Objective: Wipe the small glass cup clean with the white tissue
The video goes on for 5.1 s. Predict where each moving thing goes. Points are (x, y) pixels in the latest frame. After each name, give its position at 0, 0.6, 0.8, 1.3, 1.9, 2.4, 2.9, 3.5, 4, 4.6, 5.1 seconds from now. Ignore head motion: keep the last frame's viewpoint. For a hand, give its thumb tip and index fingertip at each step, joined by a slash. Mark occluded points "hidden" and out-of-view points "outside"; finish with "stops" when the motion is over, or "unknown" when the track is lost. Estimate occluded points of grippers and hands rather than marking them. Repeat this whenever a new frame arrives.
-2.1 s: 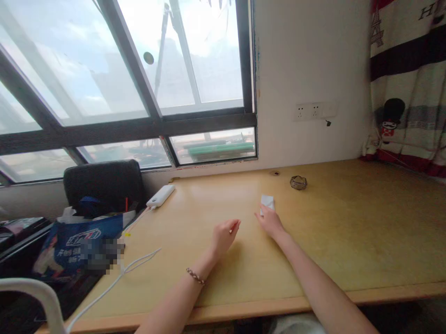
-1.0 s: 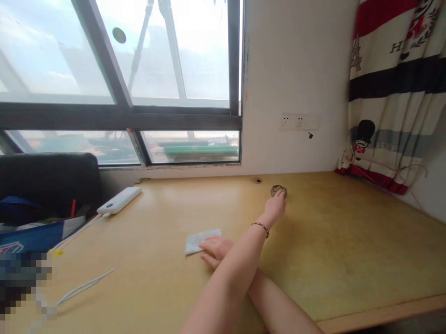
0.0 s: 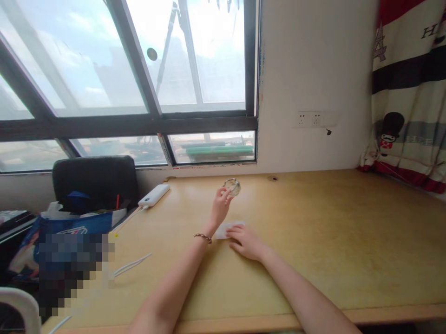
small glass cup: (231, 187) (192, 198) stops
white tissue: (229, 230) (228, 231) (228, 231) (228, 231) (228, 231) (230, 229) (196, 228) (169, 231) (173, 230) stops
left hand: (232, 197)/(233, 191) (191, 206)/(194, 201) (192, 207)/(195, 202) (194, 207)/(197, 199) (200, 205)/(199, 197) (242, 228)/(246, 218) (211, 229)/(215, 219) (178, 234)/(180, 231) (185, 238)/(188, 235) (238, 220)/(242, 213) (242, 218)/(260, 227)
right hand: (231, 245)/(225, 237) (230, 245)/(225, 238) (231, 245)/(225, 238) (231, 245)/(225, 238) (232, 244)/(225, 237) (247, 223)/(241, 220) (261, 216)/(257, 215) (255, 220)/(250, 221) (252, 222)/(249, 226) (245, 223)/(245, 246) (249, 217)/(239, 240)

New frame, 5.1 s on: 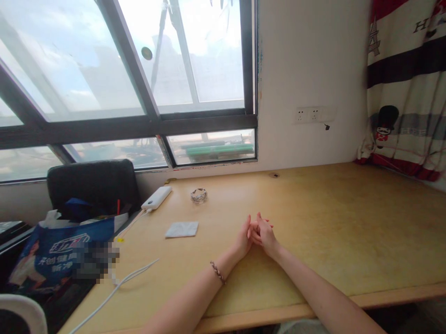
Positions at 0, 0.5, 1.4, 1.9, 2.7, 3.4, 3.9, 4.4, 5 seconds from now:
white tissue: (182, 229) (182, 229) (182, 229) (182, 229) (182, 229) (182, 229) (182, 229) (182, 229) (227, 210)
left hand: (250, 215)/(268, 222) (258, 219)/(264, 229) (258, 223)/(261, 230) (243, 213)/(243, 228) (250, 218)/(254, 226) (253, 219)/(254, 229) (251, 218)/(255, 227) (239, 215)/(241, 215) (240, 217)/(241, 208)
right hand: (257, 213)/(249, 236) (258, 213)/(244, 216) (258, 213)/(247, 215) (256, 215)/(243, 218) (254, 215)/(242, 225) (253, 217)/(247, 235) (254, 216)/(248, 235) (257, 212)/(249, 214) (261, 210)/(252, 212)

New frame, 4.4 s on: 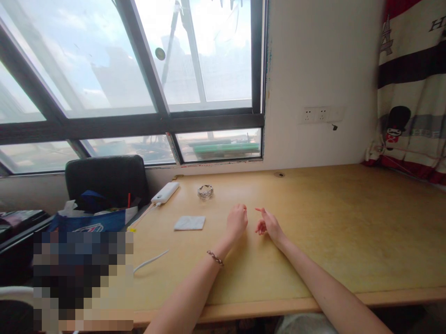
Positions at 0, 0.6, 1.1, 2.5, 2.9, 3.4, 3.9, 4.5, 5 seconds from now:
white tissue: (190, 223) (234, 206) (257, 214) (258, 209) (260, 205) (259, 212) (258, 215) (261, 219) (261, 219)
left hand: (246, 211)/(247, 212) (247, 213)/(247, 205) (248, 218)/(248, 221) (254, 211)/(258, 214) (259, 219)/(261, 220) (250, 208)/(252, 207) (254, 214)/(247, 199) (251, 209)/(256, 207) (256, 217)/(256, 205)
right hand: (264, 208)/(255, 210) (267, 206)/(258, 209) (274, 204)/(267, 208) (266, 208)/(261, 211) (271, 206)/(268, 206) (268, 208)/(265, 209) (270, 205)/(264, 207) stops

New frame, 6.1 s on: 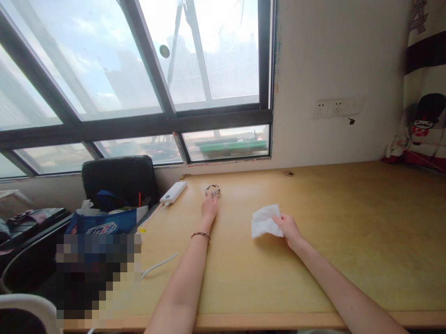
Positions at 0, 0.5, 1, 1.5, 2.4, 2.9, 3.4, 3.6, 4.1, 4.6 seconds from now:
small glass cup: (213, 192) (223, 192) (277, 210) (264, 214) (269, 219) (265, 216) (267, 222) (264, 224) (270, 218) (267, 221)
white tissue: (267, 221) (270, 216) (277, 215) (272, 220) (277, 229) (270, 214) (274, 222) (270, 222) (273, 226) (274, 224)
left hand: (218, 197)/(213, 191) (228, 199)/(225, 195) (275, 226)/(275, 218) (265, 219)/(259, 217) (271, 225)/(264, 222) (266, 219)/(262, 217) (268, 223)/(265, 222) (265, 220)/(264, 220) (270, 222)/(273, 215) (254, 211)/(267, 217)
right hand: (271, 217)/(270, 219) (278, 212)/(277, 216) (277, 213)/(277, 207) (278, 210)/(271, 214) (277, 213)/(277, 221) (269, 218)/(267, 218) (277, 217)/(275, 224) (268, 223)/(267, 221) (275, 213)/(273, 228) (278, 219)/(274, 221)

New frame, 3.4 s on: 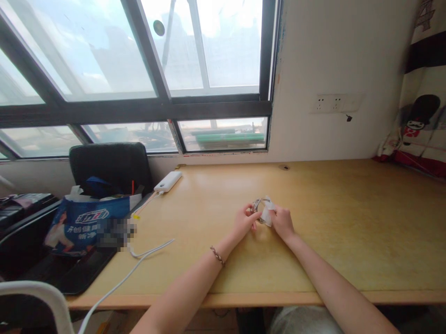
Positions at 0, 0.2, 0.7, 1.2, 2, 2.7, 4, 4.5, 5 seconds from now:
left hand: (262, 213)/(258, 212) (259, 209)/(258, 209) (264, 212)/(267, 205) (249, 200)/(261, 207) (261, 208)/(267, 209) (253, 204)/(263, 211) (259, 209)/(263, 215) (257, 206)/(265, 209) (248, 202)/(260, 214)
right hand: (271, 207)/(269, 214) (262, 213)/(260, 211) (269, 204)/(266, 218) (271, 210)/(267, 211) (264, 206)/(264, 216) (268, 205)/(266, 211) (268, 203)/(267, 215) (267, 205)/(268, 213) (263, 208)/(262, 216)

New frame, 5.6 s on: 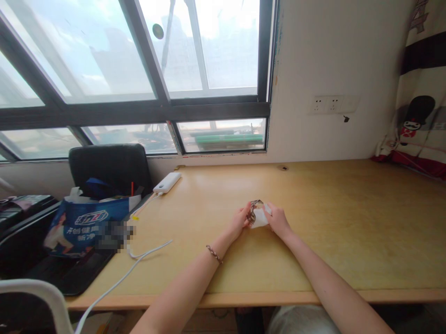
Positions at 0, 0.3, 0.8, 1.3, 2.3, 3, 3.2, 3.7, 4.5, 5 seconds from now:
small glass cup: (257, 212) (257, 214) (257, 216) (256, 218) (263, 205) (257, 208) (257, 207) (261, 208) (261, 212) (254, 203)
white tissue: (260, 217) (261, 217) (260, 222) (262, 224) (266, 205) (260, 201) (263, 200) (265, 207) (268, 213) (265, 209)
left hand: (249, 203)/(258, 211) (249, 203)/(259, 216) (252, 207)/(258, 223) (256, 213)/(257, 224) (252, 204)/(260, 210) (258, 212)/(259, 204) (258, 214)/(259, 207) (260, 216)/(259, 213) (254, 207)/(260, 210) (262, 216)/(263, 212)
right hand: (263, 208)/(261, 210) (264, 206)/(264, 213) (260, 211)/(259, 204) (260, 209)/(260, 214) (274, 208)/(269, 193) (269, 203)/(261, 194) (260, 213)/(250, 204) (270, 199)/(260, 194) (268, 200)/(261, 205) (267, 200)/(259, 203)

